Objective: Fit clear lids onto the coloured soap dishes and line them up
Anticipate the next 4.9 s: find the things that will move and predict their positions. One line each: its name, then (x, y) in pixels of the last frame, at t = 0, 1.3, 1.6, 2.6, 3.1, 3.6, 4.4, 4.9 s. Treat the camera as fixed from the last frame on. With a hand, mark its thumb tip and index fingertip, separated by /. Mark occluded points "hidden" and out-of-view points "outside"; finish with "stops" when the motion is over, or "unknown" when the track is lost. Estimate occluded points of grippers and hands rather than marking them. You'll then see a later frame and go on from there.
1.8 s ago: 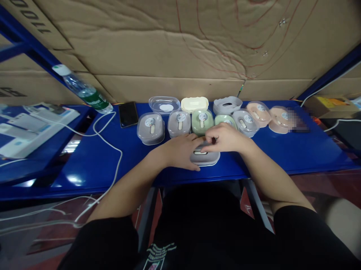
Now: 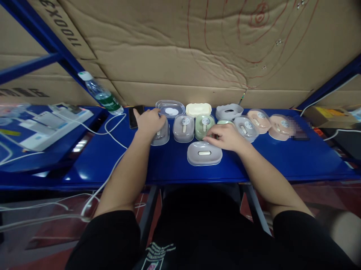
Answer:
clear lid with sticker: (170, 108) (205, 128) (198, 143) (203, 149) stops
left hand: (161, 116)/(160, 112) (206, 140)/(207, 134) (191, 121)/(192, 118) (200, 165)/(207, 139) (199, 168)/(209, 135) (202, 168)/(209, 133) (198, 167)/(209, 138) (200, 169)/(210, 134)
right hand: (203, 138)/(208, 139) (201, 147)/(210, 103) (208, 161)/(198, 131) (210, 167)/(206, 147) (212, 171)/(203, 144) (213, 170)/(205, 145) (210, 173)/(201, 143) (211, 173)/(204, 142)

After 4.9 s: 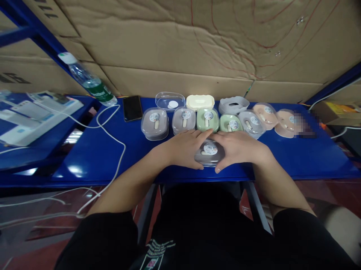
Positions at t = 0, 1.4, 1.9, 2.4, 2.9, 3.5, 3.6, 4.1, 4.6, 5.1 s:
grey soap dish with cream base: (209, 154) (270, 154) (293, 148) (308, 149) stops
clear lid with sticker: (209, 151) (270, 151) (293, 144) (308, 146) stops
cream soap dish base: (200, 101) (200, 101) (200, 101) (200, 101) (200, 101) (212, 128) (211, 136) (215, 133) (212, 158) (212, 158)
left hand: (202, 167)/(213, 130) (207, 163)/(211, 136) (208, 157)/(212, 136) (211, 156)/(215, 139) (210, 154)/(214, 139) (205, 137)/(215, 112) (208, 139)/(215, 113) (206, 145)/(214, 116) (206, 174)/(217, 151) (208, 172)/(216, 148)
right hand: (213, 172)/(206, 138) (281, 158)/(266, 155) (296, 138)/(286, 130) (218, 102)/(211, 103) (214, 104)/(214, 105) (223, 120)/(229, 123) (221, 125)/(226, 128) (222, 115)/(225, 121) (235, 108)/(230, 111) (232, 112)/(223, 110)

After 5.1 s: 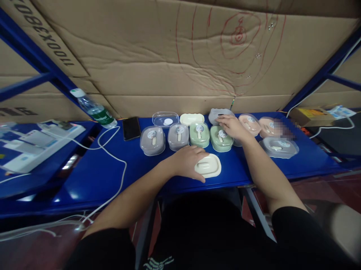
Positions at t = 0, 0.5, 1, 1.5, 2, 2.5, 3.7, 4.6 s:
grey slotted soap dish: (221, 116) (218, 115) (221, 113) (223, 111) (223, 103) (203, 132) (207, 162) (205, 161)
left hand: (204, 181)/(209, 157) (204, 182)/(208, 157) (205, 181)/(209, 157) (205, 180)/(209, 157) (207, 179)/(209, 157) (201, 152)/(190, 115) (205, 178)/(211, 152) (204, 178)/(209, 151)
right hand: (220, 124)/(213, 123) (225, 120)/(215, 119) (223, 123)/(219, 123) (224, 121)/(215, 119) (221, 117)/(221, 102) (215, 148)/(206, 110) (203, 144)/(198, 130) (202, 146)/(197, 132)

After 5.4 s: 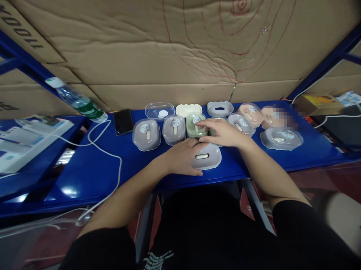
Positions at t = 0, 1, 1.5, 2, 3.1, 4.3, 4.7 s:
grey slotted soap dish: (203, 156) (203, 154) (204, 154) (203, 156) (204, 148) (202, 155) (202, 155)
left hand: (201, 175)/(208, 145) (202, 173)/(209, 143) (205, 176)/(207, 144) (199, 173)/(208, 145) (202, 161)/(206, 136) (198, 174)/(205, 143) (196, 172)/(206, 144)
right hand: (199, 140)/(193, 125) (199, 139)/(193, 125) (199, 140)/(193, 126) (200, 139)/(196, 130) (208, 134)/(201, 134) (210, 143)/(202, 141) (209, 144)/(203, 142)

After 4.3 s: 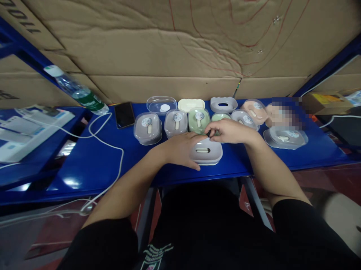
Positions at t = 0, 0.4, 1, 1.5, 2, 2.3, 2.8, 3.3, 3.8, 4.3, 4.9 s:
left hand: (199, 169)/(208, 139) (197, 167)/(208, 140) (198, 168)/(209, 138) (196, 171)/(208, 137) (198, 165)/(208, 131) (199, 167)/(207, 134) (198, 165)/(209, 138) (198, 166)/(207, 139) (198, 163)/(207, 137) (200, 167)/(207, 140) (163, 107)/(159, 98)
right hand: (212, 139)/(204, 136) (212, 140)/(205, 138) (213, 140)/(208, 142) (211, 139)/(206, 140) (211, 138)/(204, 136) (211, 138)/(204, 137) (211, 157)/(202, 139) (214, 162)/(201, 139) (214, 162)/(203, 141) (214, 162)/(202, 139) (203, 152)/(200, 138)

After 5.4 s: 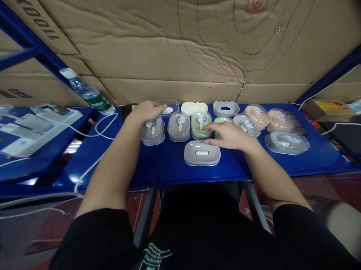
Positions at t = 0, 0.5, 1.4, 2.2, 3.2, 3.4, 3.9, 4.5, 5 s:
clear lid with sticker: (166, 107) (165, 107) (201, 123) (201, 147) (202, 151) (202, 151) (202, 151) (201, 150) (201, 149)
left hand: (167, 107)/(161, 110) (169, 106)/(155, 109) (197, 126)/(190, 114) (193, 159)/(200, 136) (194, 165)/(201, 143) (193, 164)/(202, 143) (195, 164)/(203, 142) (194, 164)/(201, 141) (196, 164)/(203, 139)
right hand: (204, 142)/(201, 132) (205, 140)/(201, 130) (224, 124)/(193, 114) (210, 159)/(194, 140) (211, 166)/(198, 145) (211, 164)/(197, 144) (212, 164)/(199, 143) (210, 163)/(197, 142) (210, 163)/(196, 141)

